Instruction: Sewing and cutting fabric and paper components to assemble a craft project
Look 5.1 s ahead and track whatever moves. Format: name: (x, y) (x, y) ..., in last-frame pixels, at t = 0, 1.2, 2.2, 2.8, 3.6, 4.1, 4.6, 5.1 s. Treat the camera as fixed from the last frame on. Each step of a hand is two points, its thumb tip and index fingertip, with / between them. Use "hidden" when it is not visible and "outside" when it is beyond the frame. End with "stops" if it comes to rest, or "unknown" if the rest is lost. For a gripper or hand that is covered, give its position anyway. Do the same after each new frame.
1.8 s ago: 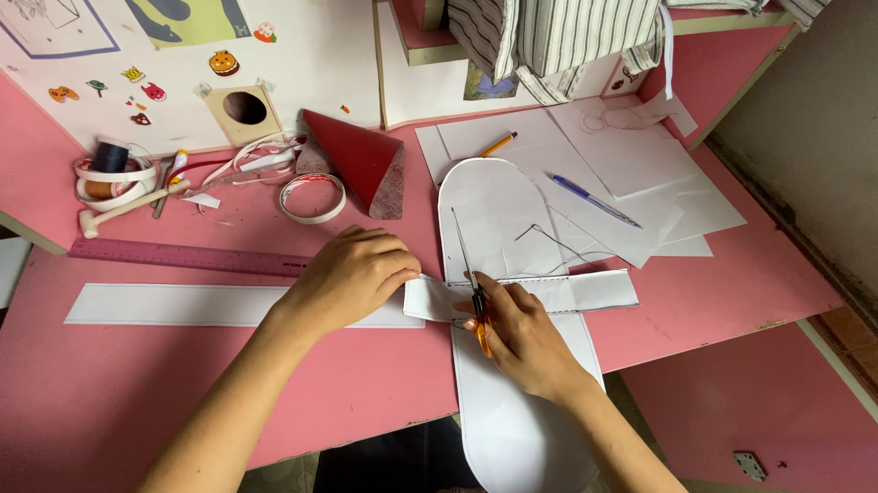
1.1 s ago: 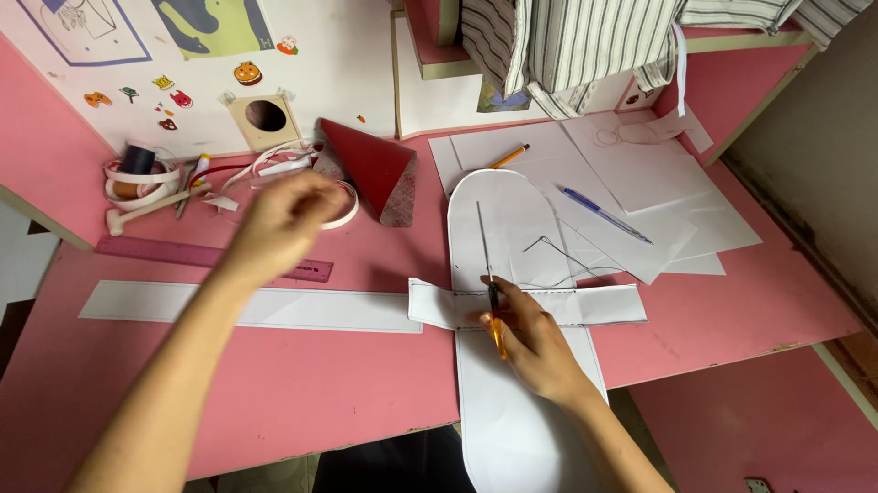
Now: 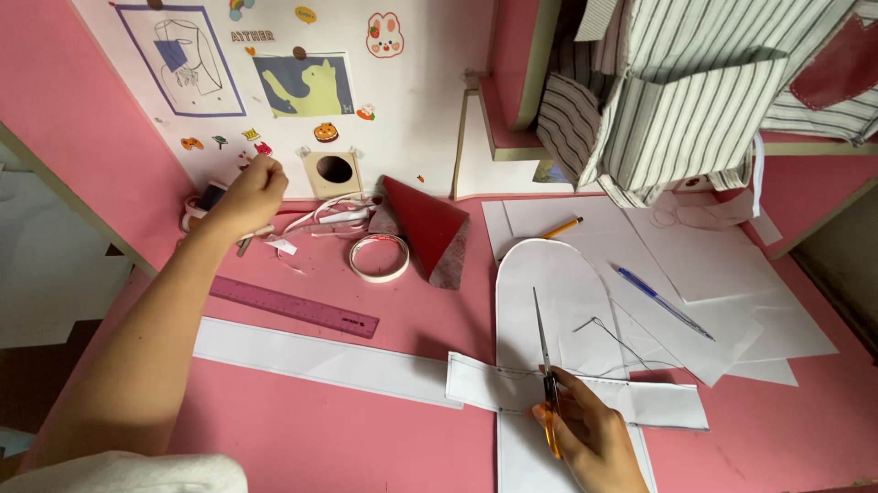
orange-handled scissors: (549, 379) (512, 284) stops
thin sewing thread: (284, 178) (457, 369) (456, 326) (493, 323) (431, 307) (441, 310) stops
left hand: (279, 178)/(279, 185) (450, 375)/(458, 361) (445, 321)/(445, 318) (438, 318)/(438, 322) (425, 305)/(423, 305) (433, 310)/(433, 307) (439, 311)/(438, 304) (434, 312)/(442, 312)
right hand: (539, 415)/(541, 374) (490, 330)/(486, 316) (470, 337)/(462, 336) (678, 324)/(677, 319) (430, 317)/(434, 289) (445, 311)/(435, 305) (445, 310)/(443, 303) (443, 317)/(441, 312)

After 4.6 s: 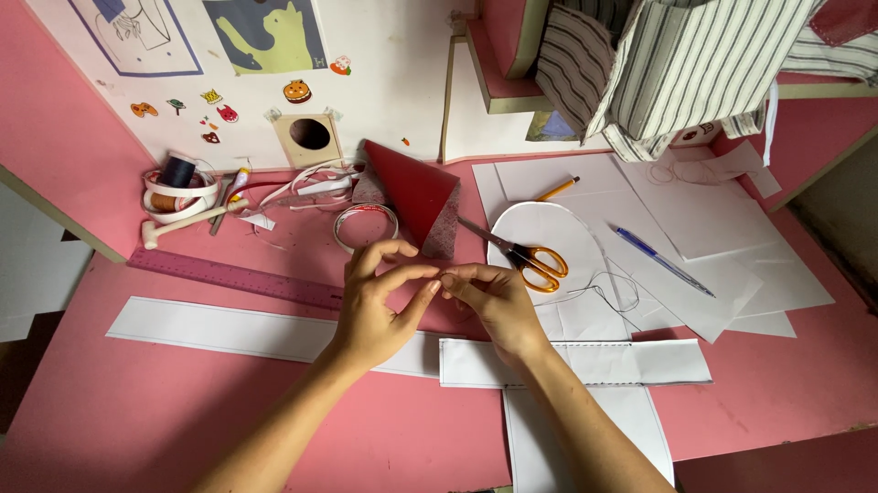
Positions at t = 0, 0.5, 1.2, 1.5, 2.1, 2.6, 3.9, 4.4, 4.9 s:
left hand: (435, 280)/(434, 273) (430, 281)/(439, 281) (433, 288)/(428, 285) (431, 287)/(431, 286) (431, 288)/(432, 285) (432, 285)/(436, 277) (425, 274)/(422, 278) (439, 291)/(439, 276) (453, 300)/(447, 305)
right hand: (441, 279)/(438, 272) (439, 286)/(436, 282) (445, 291)/(441, 286) (443, 284)/(437, 282) (441, 282)/(433, 283) (442, 282)/(434, 283) (429, 296)/(424, 290) (434, 284)/(432, 278) (441, 283)/(437, 279)

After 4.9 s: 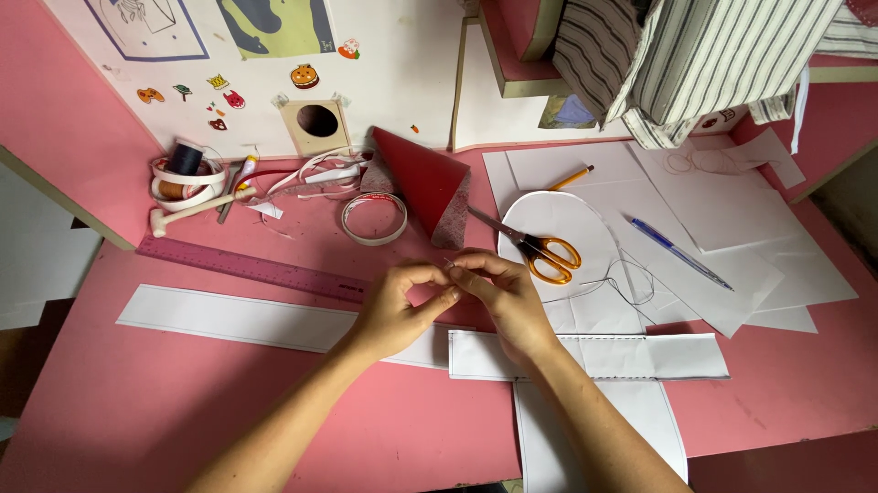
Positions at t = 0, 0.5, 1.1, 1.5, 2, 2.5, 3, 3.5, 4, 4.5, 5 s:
left hand: (465, 289)/(459, 294) (469, 294)/(459, 301) (444, 273)/(446, 270) (439, 271)/(439, 269) (440, 271)/(438, 267) (436, 268)/(438, 269) (442, 264)/(446, 262) (458, 280)/(461, 280) (459, 282)/(455, 292) (453, 281)/(455, 291) (437, 268)/(443, 255)

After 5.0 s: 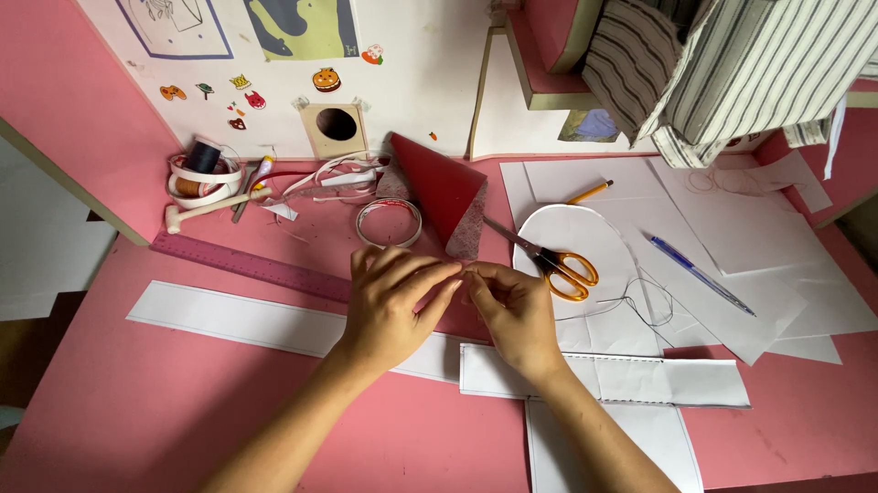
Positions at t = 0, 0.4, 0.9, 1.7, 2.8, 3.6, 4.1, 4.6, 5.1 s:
thin sewing thread: (464, 271) (454, 279) (444, 279) (459, 282) (459, 276) (457, 291) (458, 284) (454, 279) (458, 277)
left hand: (453, 280)/(460, 269) (446, 282)/(449, 280) (434, 269)/(434, 265) (451, 285)/(452, 279) (450, 276)/(456, 269) (449, 293)/(448, 291) (449, 294)/(458, 284) (451, 273)/(457, 276) (443, 288)/(458, 272)
right hand: (470, 276)/(457, 270) (465, 277)/(448, 281) (453, 306)/(446, 290) (462, 285)/(455, 284) (464, 289)/(458, 279) (459, 300)/(453, 289) (457, 293)/(452, 281) (459, 290)/(453, 278) (462, 283)/(459, 274)

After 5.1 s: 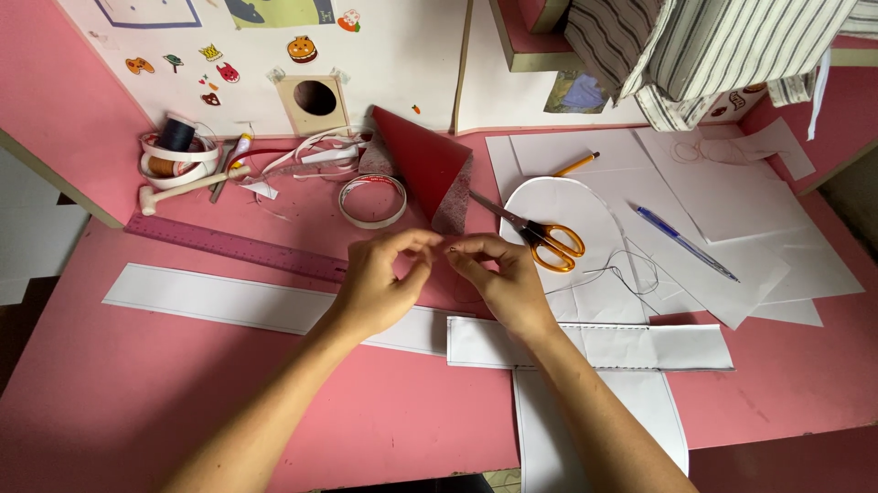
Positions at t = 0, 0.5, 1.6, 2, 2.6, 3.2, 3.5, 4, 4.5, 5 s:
thin sewing thread: (443, 248) (456, 264) (456, 264) (458, 262) (457, 264) (453, 261) (446, 251) (438, 254) (455, 248) (460, 247)
left hand: (428, 259)/(443, 243) (463, 276)/(467, 283) (454, 280)/(452, 292) (454, 276)/(453, 290) (447, 281)/(446, 285) (435, 279)/(440, 277) (419, 255)/(412, 258) (416, 250)/(410, 255) (406, 276)/(438, 221) (453, 253)/(460, 247)
right hand: (447, 255)/(444, 245) (455, 252)/(452, 246) (459, 244)/(454, 242) (460, 244)/(458, 242) (459, 245)/(457, 243) (463, 245)/(461, 245) (459, 250)/(460, 249) (448, 258)/(452, 259) (460, 249)/(461, 250) (460, 256)/(463, 257)

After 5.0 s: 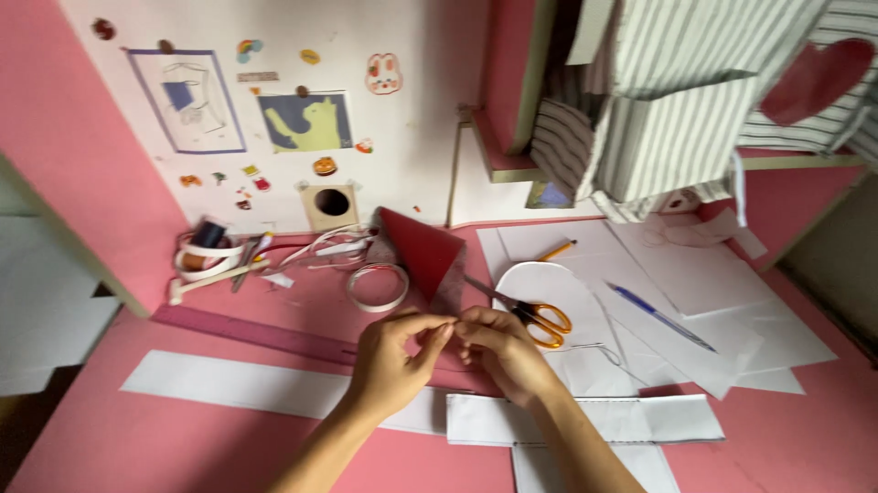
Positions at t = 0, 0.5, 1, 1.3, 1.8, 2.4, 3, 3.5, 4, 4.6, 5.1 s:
orange-handled scissors: (520, 310) (520, 310) (518, 311) (534, 297) (466, 311) (430, 334) stops
thin sewing thread: (456, 323) (428, 314) (417, 356) (417, 355) (394, 349) (394, 349) (391, 353) stops
left hand: (449, 327)/(455, 322) (417, 311)/(424, 309) (406, 306)/(414, 322) (424, 301)/(429, 309) (411, 298)/(412, 291) (401, 290)/(401, 286) stops
right hand: (456, 332)/(459, 332) (510, 288)/(507, 296) (540, 332)/(546, 299) (559, 321)/(556, 304) (467, 322)/(463, 296) (439, 352)/(423, 325) (436, 361)/(426, 328) (431, 363)/(423, 324) (433, 366)/(426, 328) (430, 367)/(424, 328) (434, 360)/(425, 327)

